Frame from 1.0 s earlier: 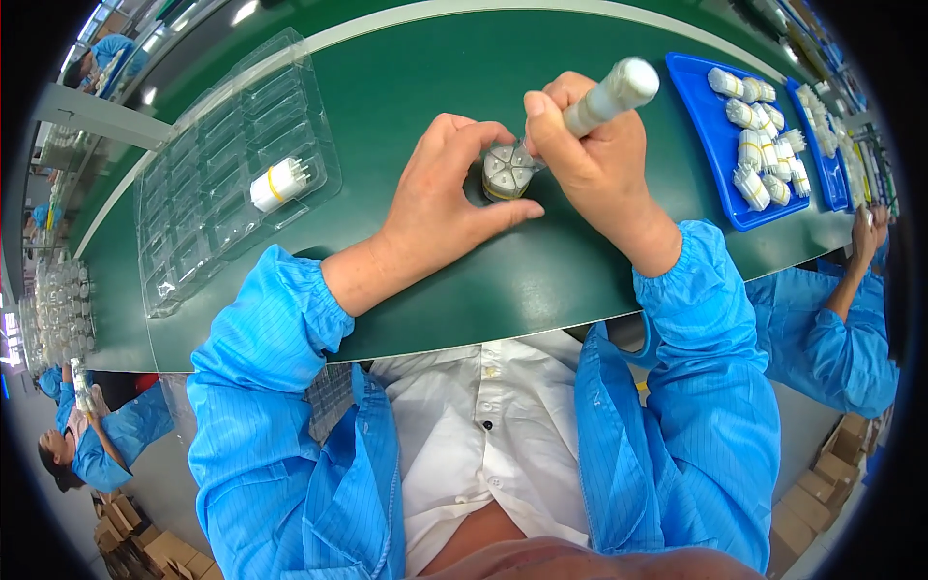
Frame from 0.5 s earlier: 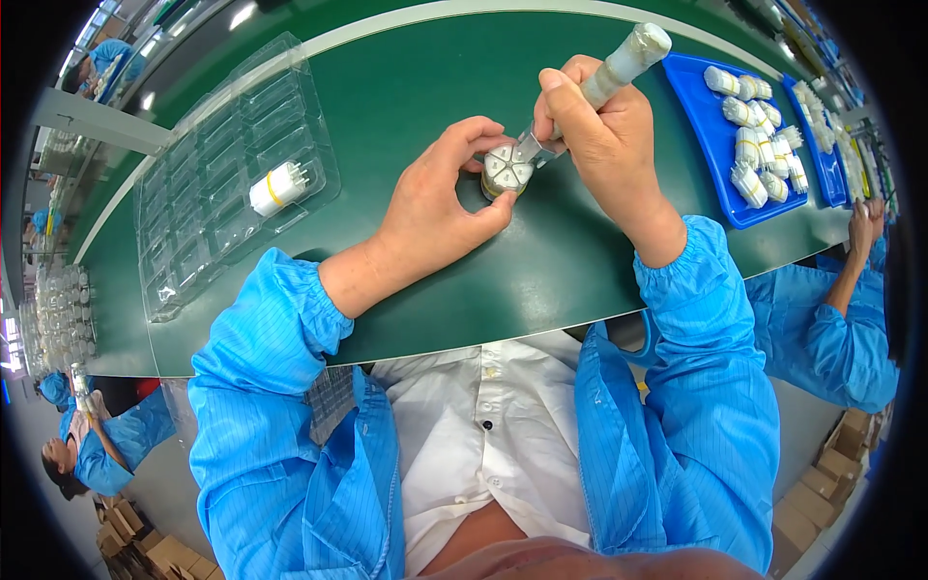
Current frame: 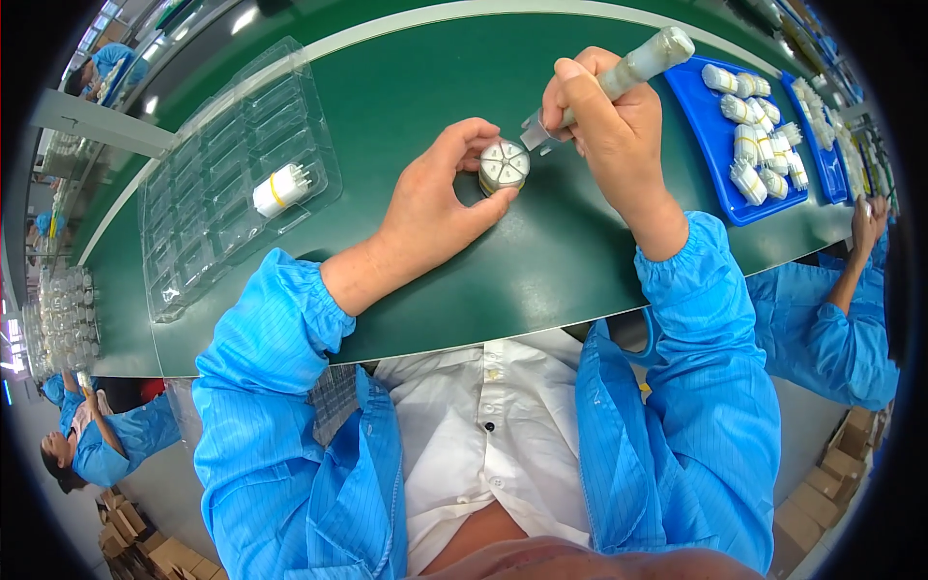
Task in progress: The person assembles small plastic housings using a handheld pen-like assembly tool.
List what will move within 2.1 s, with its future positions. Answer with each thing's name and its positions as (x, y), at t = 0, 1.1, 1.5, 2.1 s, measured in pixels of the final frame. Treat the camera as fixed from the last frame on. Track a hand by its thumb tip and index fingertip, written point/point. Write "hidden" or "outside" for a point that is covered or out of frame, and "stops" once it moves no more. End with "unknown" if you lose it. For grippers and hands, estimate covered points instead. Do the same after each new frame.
pen-like syringe tool: (606, 87) (545, 101) (517, 75) (668, 235)
yellow-banded bundle of white plastic housings: (503, 168) (236, 107) (268, 97) (357, 78)
left hand: (509, 194)/(490, 133) (269, 107)/(249, 73) (282, 89)/(284, 66) (678, 148)/(687, 129)
right hand: (556, 71)/(567, 111) (512, 90)/(535, 114) (486, 93)/(506, 103) (646, 202)/(668, 210)

